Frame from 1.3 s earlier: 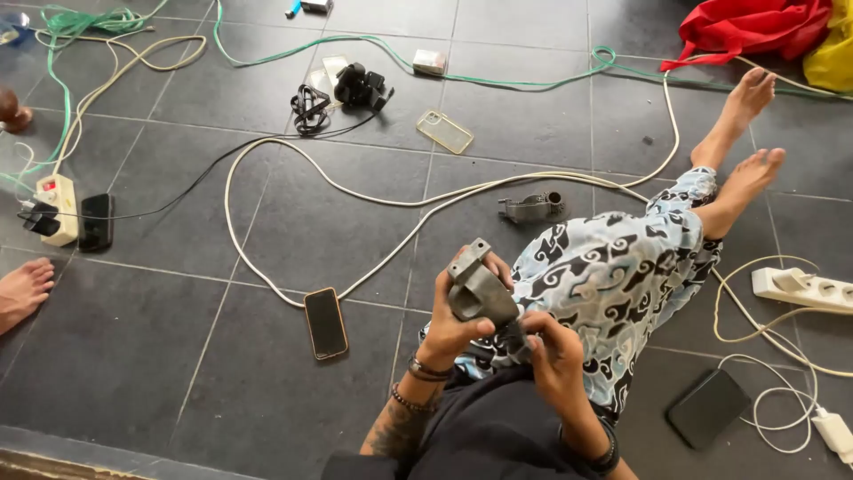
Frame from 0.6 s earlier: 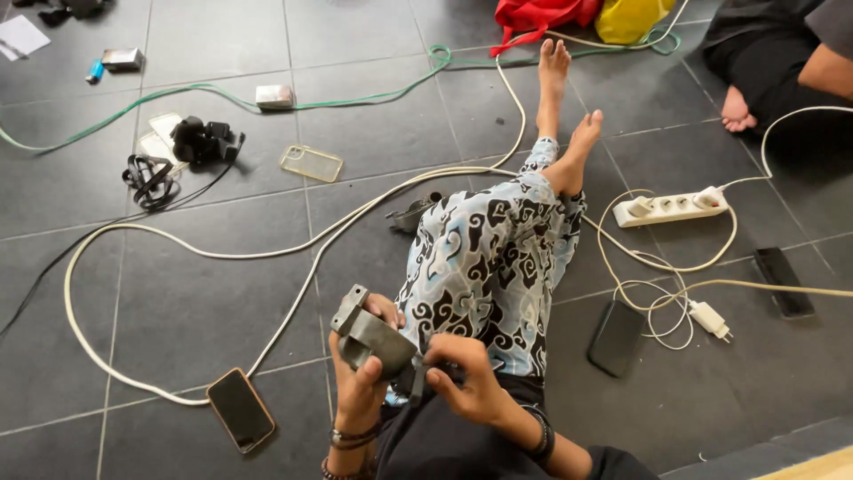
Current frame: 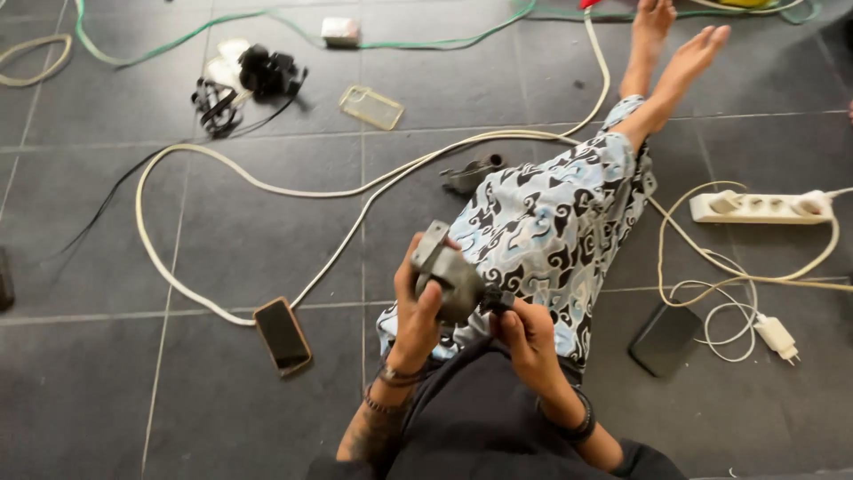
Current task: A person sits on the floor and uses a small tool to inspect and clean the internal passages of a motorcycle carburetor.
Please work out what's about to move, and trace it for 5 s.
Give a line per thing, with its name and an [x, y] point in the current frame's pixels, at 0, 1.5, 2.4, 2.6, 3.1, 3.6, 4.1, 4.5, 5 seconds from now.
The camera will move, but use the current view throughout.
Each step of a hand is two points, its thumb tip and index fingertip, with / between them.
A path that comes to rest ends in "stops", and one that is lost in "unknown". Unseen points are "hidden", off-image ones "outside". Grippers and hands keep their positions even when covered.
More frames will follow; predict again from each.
grey metal carburetor body: [446, 276] [462, 299] [458, 315] [451, 314] [445, 312] [468, 319] [455, 324] [458, 328] [463, 331]
small black cleaning brush: [498, 303] [505, 329] [490, 351] [483, 349] [483, 348] [500, 355] [493, 363] [483, 377] [491, 373]
left hand: [439, 287]/[455, 245] [459, 320]/[454, 256] [455, 340]/[469, 285] [448, 334]/[461, 288] [445, 334]/[456, 290] [466, 341]/[483, 297] [447, 346]/[469, 303] [461, 358]/[476, 312] [468, 365]/[483, 316]
right hand: [504, 313]/[490, 327] [509, 329]/[499, 341] [492, 353]/[494, 343] [487, 352]/[489, 343] [489, 349]/[491, 344] [503, 355]/[505, 346] [496, 361]/[501, 348] [486, 378]/[491, 364] [495, 371]/[505, 359]

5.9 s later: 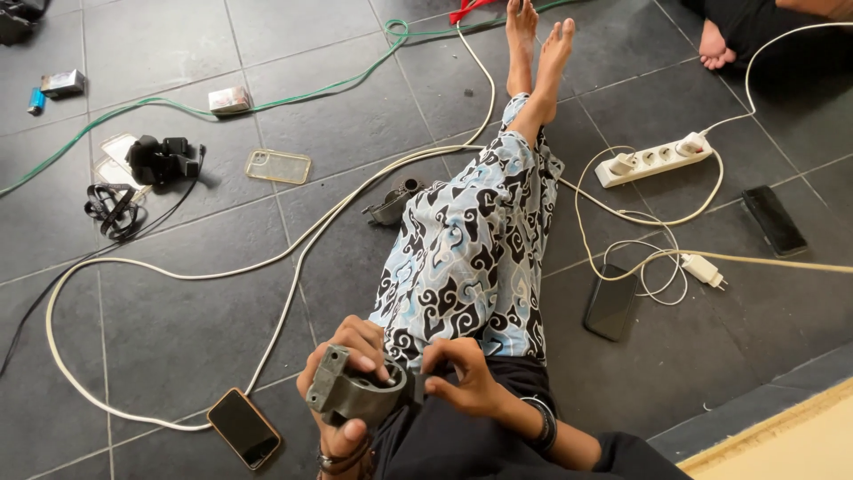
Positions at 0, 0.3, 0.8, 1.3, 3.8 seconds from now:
grey metal carburetor body: [355, 389] [358, 382] [364, 385] [361, 383] [280, 370]
small black cleaning brush: [417, 389] [421, 392] [424, 390] [420, 378] [303, 419]
left hand: [362, 423]/[373, 366] [361, 408]/[375, 356] [364, 414]/[388, 366] [361, 409]/[381, 357] [238, 383]/[269, 338]
right hand: [421, 386]/[428, 376] [421, 389]/[428, 378] [426, 391]/[433, 380] [421, 382]/[426, 377] [324, 390]/[302, 389]

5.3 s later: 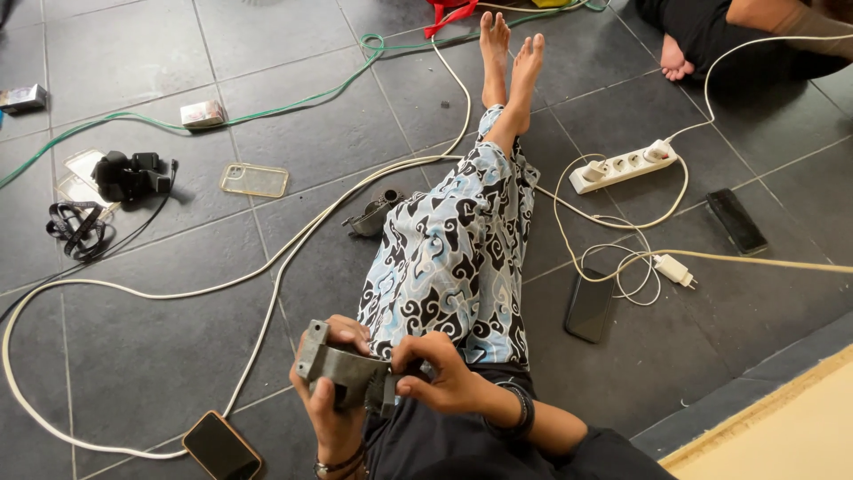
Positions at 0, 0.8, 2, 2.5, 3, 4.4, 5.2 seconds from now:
grey metal carburetor body: [343, 369] [330, 378] [366, 269] [360, 274] [411, 278] [364, 329] [349, 342]
small black cleaning brush: [388, 391] [387, 397] [411, 262] [402, 260] [457, 280] [424, 333] [419, 347]
left hand: [328, 380]/[351, 339] [313, 398]/[338, 351] [500, 323]/[476, 281] [677, 420]/[700, 420] [407, 298]/[354, 258] [361, 332]/[363, 288] [341, 348]/[349, 294]
right hand: [393, 389]/[401, 376] [392, 395]/[399, 383] [389, 293]/[378, 285] [384, 287]/[371, 283] [431, 305]/[414, 291] [431, 352]/[420, 325] [430, 359]/[422, 334]

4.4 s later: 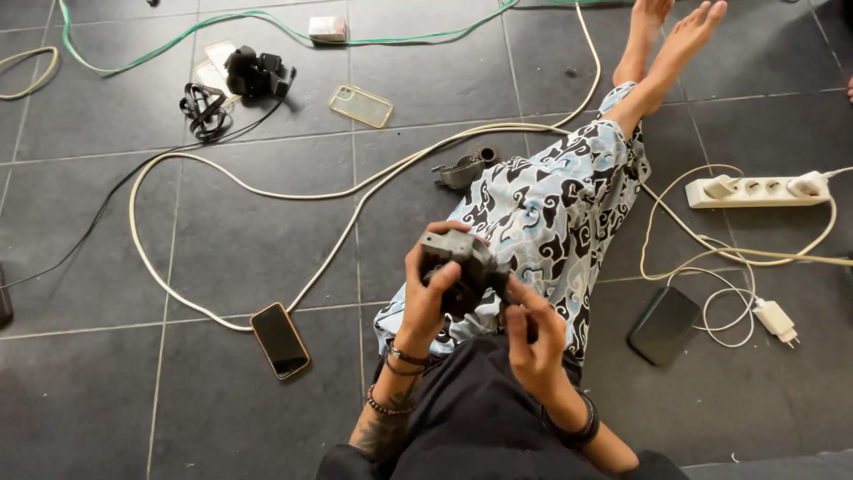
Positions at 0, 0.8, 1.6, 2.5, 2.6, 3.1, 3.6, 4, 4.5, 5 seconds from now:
grey metal carburetor body: [456, 268] [443, 275] [456, 276] [463, 276] [460, 269] [439, 242] [442, 259] [448, 265] [449, 270] [455, 272]
small black cleaning brush: [507, 292] [496, 304] [494, 303] [508, 288] [504, 282] [489, 285] [480, 319] [483, 302] [472, 330] [496, 299]
left hand: [455, 270]/[464, 228] [437, 278]/[452, 230] [438, 281]/[460, 243] [443, 272]/[464, 237] [438, 264]/[463, 229] [415, 231]/[436, 208] [421, 245]/[446, 215] [472, 276]/[450, 234] [470, 278]/[452, 239] [475, 283]/[458, 242]
right hand: [508, 312]/[506, 282] [503, 319]/[503, 293] [498, 315]/[497, 291] [509, 305]/[509, 283] [509, 294]/[507, 270] [506, 295]/[510, 267] [483, 345]/[490, 299] [474, 327]/[495, 288] [460, 356]/[485, 304] [487, 325]/[502, 285]

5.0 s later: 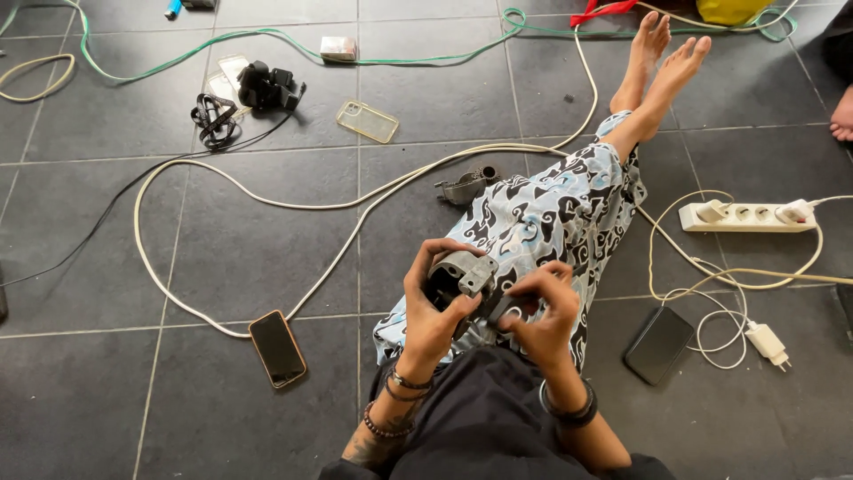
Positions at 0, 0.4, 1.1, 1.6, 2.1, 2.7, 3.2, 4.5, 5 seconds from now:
small black cleaning brush: [498, 309] [486, 326] [483, 339] [500, 309] [481, 338] [484, 334] [496, 314] [497, 318] [498, 311]
right hand: [490, 334]/[504, 296] [479, 351]/[493, 306] [478, 363]/[490, 315] [484, 329]/[503, 301] [478, 361]/[488, 314] [481, 357]/[492, 313] [489, 340]/[498, 303] [493, 335]/[504, 302] [493, 318]/[502, 301]

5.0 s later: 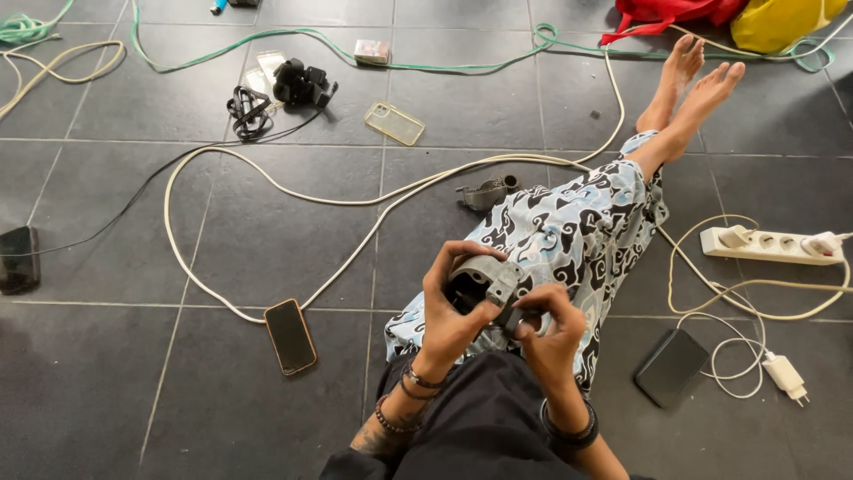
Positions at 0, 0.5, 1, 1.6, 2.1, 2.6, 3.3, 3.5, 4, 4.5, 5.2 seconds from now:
grey metal carburetor body: [482, 288] [478, 284] [478, 284] [476, 289] [479, 293] [472, 294] [478, 300] [470, 296] [460, 277] stops
small black cleaning brush: [514, 320] [497, 333] [503, 326] [498, 330] [514, 316] [492, 336] [496, 342] [497, 334] [528, 295] [498, 304] [493, 308]
left hand: [495, 310]/[486, 258] [491, 304]/[483, 255] [490, 308]/[482, 255] [490, 313]/[480, 258] [491, 315]/[481, 260] [484, 319]/[477, 261] [494, 325]/[481, 269] [486, 325]/[476, 268] [480, 304]/[462, 251] [471, 302]/[459, 250] [449, 268]/[456, 245]
right hand: [510, 326]/[519, 311] [501, 339]/[507, 335] [509, 329]/[512, 333] [506, 330]/[508, 333] [511, 327]/[508, 329] [495, 338]/[493, 337] [501, 338]/[497, 339] [498, 330]/[496, 334] [522, 312]/[541, 289] [503, 324]/[509, 306] [499, 327]/[504, 309]

